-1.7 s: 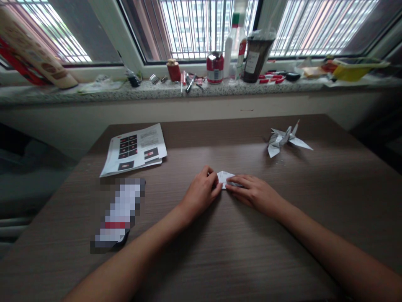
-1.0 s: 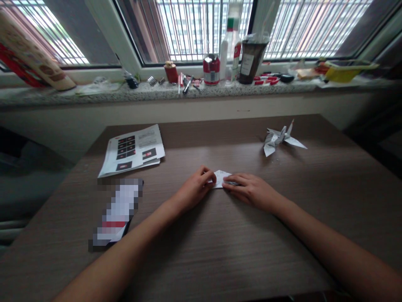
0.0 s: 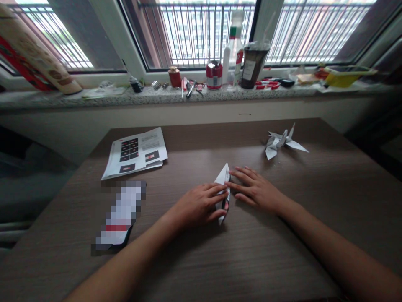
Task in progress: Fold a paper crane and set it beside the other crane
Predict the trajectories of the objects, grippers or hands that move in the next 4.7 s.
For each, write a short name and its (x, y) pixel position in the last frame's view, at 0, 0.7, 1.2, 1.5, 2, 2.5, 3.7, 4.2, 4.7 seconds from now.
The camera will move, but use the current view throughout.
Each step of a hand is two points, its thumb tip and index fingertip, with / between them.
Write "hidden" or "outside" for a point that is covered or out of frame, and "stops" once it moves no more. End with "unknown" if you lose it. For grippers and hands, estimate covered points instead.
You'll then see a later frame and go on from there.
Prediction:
right hand: (237, 196)/(226, 184) (240, 189)/(228, 181) (239, 185)/(228, 174) (238, 190)/(226, 183) (240, 194)/(227, 187) (241, 199)/(227, 190) (240, 198)/(226, 188) (237, 193)/(226, 182) (239, 196)/(227, 187)

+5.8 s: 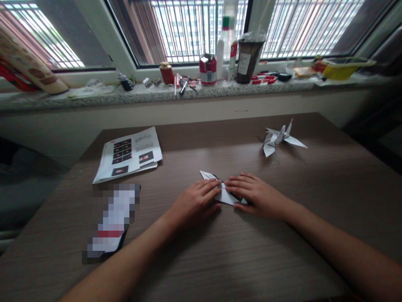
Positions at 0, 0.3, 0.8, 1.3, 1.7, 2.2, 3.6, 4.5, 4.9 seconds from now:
left hand: (219, 205)/(225, 191) (220, 206)/(225, 194) (220, 204)/(224, 198) (221, 204)/(222, 198) (221, 201)/(223, 200) (221, 197)/(221, 198) (216, 200)/(227, 196) (212, 206)/(224, 197) (219, 221)/(229, 201)
right hand: (236, 206)/(224, 191) (241, 200)/(226, 190) (235, 204)/(226, 198) (233, 201)/(231, 200) (233, 200)/(231, 199) (230, 198)/(230, 198) (235, 202)/(223, 196) (237, 200)/(227, 198) (236, 199)/(224, 187)

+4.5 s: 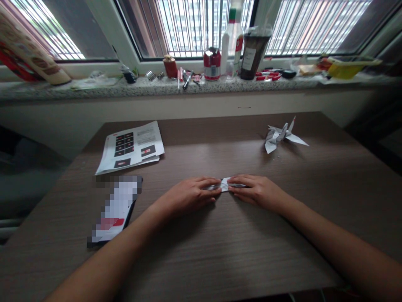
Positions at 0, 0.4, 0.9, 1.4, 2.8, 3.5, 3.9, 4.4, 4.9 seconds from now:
left hand: (213, 200)/(224, 191) (219, 214)/(230, 196) (228, 217)/(233, 195) (228, 216)/(233, 196) (226, 208)/(230, 190) (221, 200)/(224, 191) (219, 192)/(223, 189) (218, 191)/(224, 186) (217, 190)/(221, 186)
right hand: (237, 195)/(227, 192) (236, 194)/(225, 182) (238, 188)/(228, 178) (238, 184)/(227, 174) (246, 203)/(231, 202) (238, 186)/(227, 182) (234, 186)/(229, 184) stops

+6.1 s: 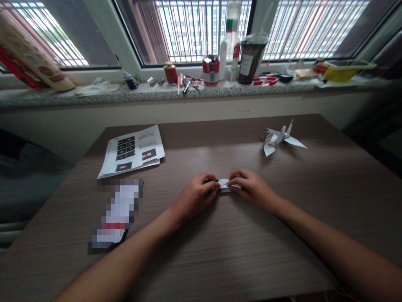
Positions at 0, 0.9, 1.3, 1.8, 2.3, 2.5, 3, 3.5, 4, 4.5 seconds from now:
partly folded paper crane: (224, 185) (224, 189) (225, 192) (226, 192) (226, 192) (226, 191) (226, 190) (226, 196) (226, 196) (224, 201)
left hand: (217, 189)/(221, 188) (218, 189)/(221, 188) (221, 189)/(221, 191) (220, 189)/(222, 190) (221, 190)/(221, 191) (220, 188)/(219, 190) (221, 190)/(221, 192) (227, 192)/(226, 195) stops
right hand: (231, 188)/(228, 188) (230, 187)/(231, 189) (228, 191)/(229, 190) (231, 190)/(231, 191) (233, 190)/(233, 193) (235, 188)/(236, 190) (236, 187)/(236, 186) (233, 190)/(234, 189) (236, 186)/(238, 188) (234, 189)/(236, 192)

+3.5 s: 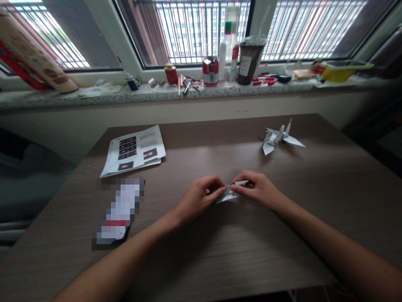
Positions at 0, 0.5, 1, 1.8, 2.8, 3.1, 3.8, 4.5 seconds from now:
partly folded paper crane: (226, 194) (225, 194) (224, 198) (220, 199) (219, 201) (217, 202) (215, 200) (223, 191)
left hand: (226, 189)/(225, 193) (227, 189)/(225, 193) (227, 192)/(224, 195) (226, 187)/(222, 193) (227, 188)/(225, 191) (227, 188)/(227, 192) (219, 177)/(214, 181) (217, 175)/(210, 178)
right hand: (233, 188)/(233, 187) (235, 184)/(238, 186) (233, 187)/(236, 190) (240, 179)/(238, 186) (235, 185)/(237, 186) (236, 183)/(236, 186) (236, 177)/(235, 178) (225, 201)/(231, 193)

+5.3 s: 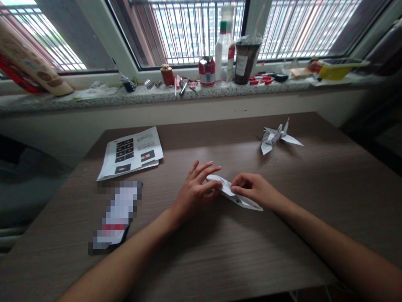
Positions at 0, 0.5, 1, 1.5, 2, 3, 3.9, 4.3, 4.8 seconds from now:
partly folded paper crane: (231, 191) (227, 191) (227, 189) (227, 189) (227, 188) (231, 191) (230, 191) (226, 188) (223, 185)
left hand: (218, 189)/(221, 189) (220, 192)/(221, 192) (221, 189)/(220, 188) (219, 188)/(217, 188) (219, 182)/(216, 180) (215, 176)/(219, 180) (218, 179)/(217, 185) (217, 179)/(217, 177) (214, 181)/(214, 183)
right hand: (230, 190)/(232, 190) (233, 196)/(230, 192) (234, 189)/(234, 190) (235, 187)/(233, 184) (234, 184)/(233, 186) (233, 187)/(232, 189) (231, 191)/(231, 192) (234, 188)/(236, 192) (234, 188)/(230, 181)

